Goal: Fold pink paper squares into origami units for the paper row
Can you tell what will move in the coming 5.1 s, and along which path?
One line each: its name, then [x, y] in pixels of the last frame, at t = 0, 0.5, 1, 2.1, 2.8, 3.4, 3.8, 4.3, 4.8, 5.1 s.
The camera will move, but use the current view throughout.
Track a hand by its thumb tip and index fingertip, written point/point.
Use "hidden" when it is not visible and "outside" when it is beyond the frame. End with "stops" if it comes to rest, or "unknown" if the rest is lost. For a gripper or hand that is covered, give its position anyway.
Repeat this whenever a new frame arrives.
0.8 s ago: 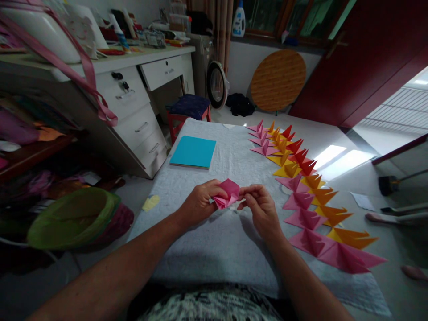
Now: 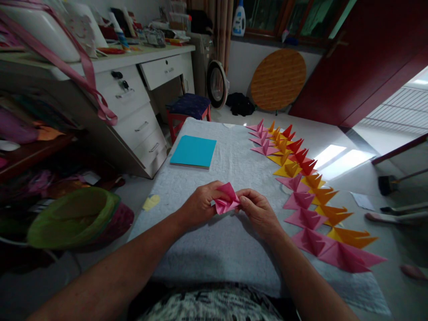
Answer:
pink folded origami paper: [227, 198] [228, 197] [228, 203] [230, 201] [229, 197] [229, 200] [229, 196] [229, 201] [230, 203] [229, 208]
left hand: [231, 206]/[233, 205] [234, 210]/[237, 204] [236, 216]/[243, 203] [233, 213]/[241, 206] [231, 209]/[237, 204] [235, 217]/[240, 210] [233, 212]/[239, 211] [233, 218]/[239, 215] [233, 219]/[241, 218] [233, 221]/[239, 220]
right hand: [239, 196]/[236, 198] [241, 199]/[237, 198] [237, 203]/[237, 201] [242, 202]/[236, 200] [241, 200]/[236, 199] [242, 200]/[236, 200] [243, 203]/[236, 200] [243, 205]/[238, 203] [243, 208]/[237, 203] [239, 211]/[235, 204]

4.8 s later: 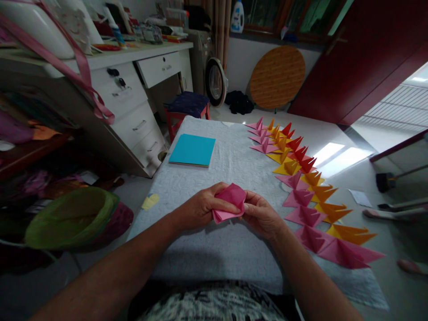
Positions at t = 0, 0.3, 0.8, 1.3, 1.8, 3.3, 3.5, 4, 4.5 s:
pink folded origami paper: [229, 202] [229, 206] [231, 208] [233, 202] [230, 202] [226, 192] stops
left hand: [232, 218]/[241, 217] [233, 220]/[239, 218] [230, 212]/[234, 211] [228, 209]/[232, 213] [229, 208]/[229, 214] [234, 201]/[234, 201] stops
right hand: [242, 206]/[237, 201] [239, 210]/[234, 202] [235, 215]/[233, 202] [231, 212]/[233, 202] [232, 206]/[235, 206] [236, 202]/[232, 201] [237, 202]/[233, 203] [238, 201]/[240, 204] [234, 201]/[234, 206]

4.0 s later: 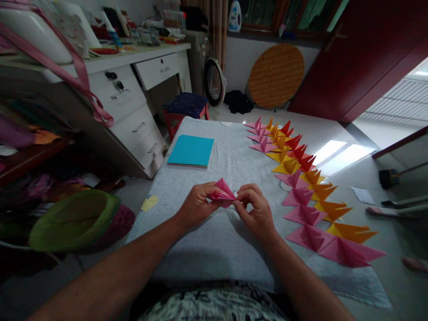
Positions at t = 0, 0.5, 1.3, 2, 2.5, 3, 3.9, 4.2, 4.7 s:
pink folded origami paper: [223, 192] [224, 190] [220, 203] [220, 204] [220, 203] [232, 204] [233, 188] [233, 188] [235, 185]
left hand: [231, 201]/[229, 202] [231, 201]/[230, 200] [225, 191]/[220, 173] [232, 197]/[223, 204] [219, 181]/[222, 190] [235, 210]/[238, 203] [228, 196]/[229, 181] [228, 198]/[229, 184] [228, 195]/[230, 197]
right hand: [236, 201]/[238, 204] [232, 201]/[233, 206] [230, 205]/[232, 210] [229, 206]/[233, 212] [232, 200]/[236, 211] [231, 207]/[230, 211] [243, 194]/[243, 189] [243, 194]/[242, 187] [247, 192]/[247, 188]

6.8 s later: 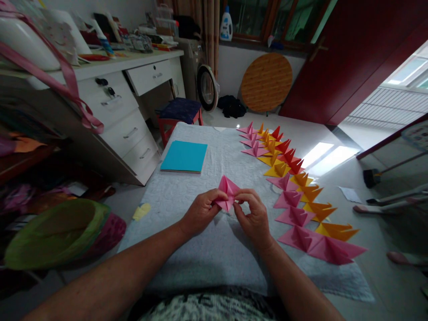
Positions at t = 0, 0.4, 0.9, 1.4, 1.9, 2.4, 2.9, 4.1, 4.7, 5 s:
pink folded origami paper: [227, 193] [226, 192] [225, 192] [222, 195] [223, 199] [223, 202] [228, 207] [225, 193] stops
left hand: [224, 203]/[228, 202] [224, 203]/[227, 204] [228, 206]/[224, 210] [229, 206]/[222, 184] [230, 210]/[227, 211] [230, 211]/[219, 217] [231, 215]/[221, 219] [227, 201]/[225, 198] [223, 200]/[219, 185] [223, 202]/[221, 188]

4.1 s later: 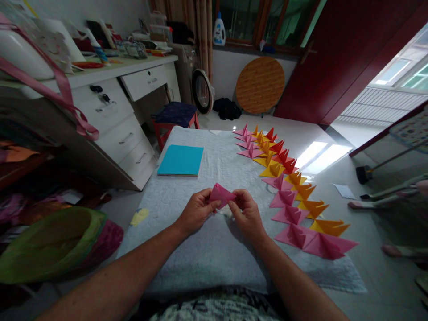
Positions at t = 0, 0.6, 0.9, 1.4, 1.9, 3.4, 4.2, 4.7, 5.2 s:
pink folded origami paper: [221, 195] [219, 196] [220, 196] [220, 196] [218, 191] [217, 197] [220, 199] [220, 202] [218, 203]
left hand: [223, 203]/[222, 199] [220, 201]/[216, 188] [220, 203]/[217, 190] [222, 204]/[219, 195] [221, 201]/[220, 202] [220, 205]/[221, 204] [224, 211]/[222, 208] [222, 211]/[229, 204] [223, 213]/[223, 209]
right hand: [229, 203]/[230, 198] [231, 202]/[228, 198] [229, 203]/[230, 202] [229, 202]/[228, 203] [233, 199]/[235, 195] [229, 207]/[220, 198] [230, 201]/[227, 201] [229, 202]/[225, 202] [224, 203]/[225, 207]

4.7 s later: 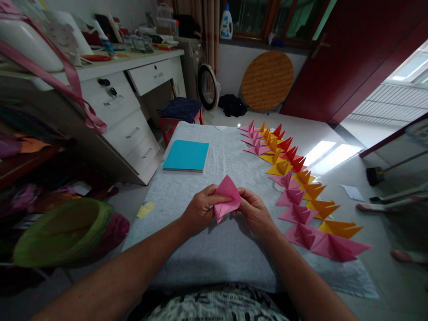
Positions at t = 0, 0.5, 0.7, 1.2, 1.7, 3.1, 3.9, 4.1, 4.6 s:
pink folded origami paper: [226, 198] [224, 199] [224, 201] [226, 203] [230, 206] [224, 198] [215, 198] [220, 200] [225, 195]
left hand: [228, 207]/[235, 201] [229, 209]/[229, 206] [227, 208]/[228, 202] [230, 211]/[231, 212] [231, 215]/[232, 217] [233, 209]/[224, 199] [229, 209]/[229, 197] [232, 210]/[227, 204] [230, 206]/[228, 196]
right hand: [235, 198]/[231, 198] [231, 199]/[231, 203] [230, 201]/[232, 205] [233, 198]/[233, 204] [235, 197]/[237, 201] [232, 200]/[234, 196] [229, 207]/[223, 201] [231, 203]/[230, 203] [233, 199]/[232, 202]

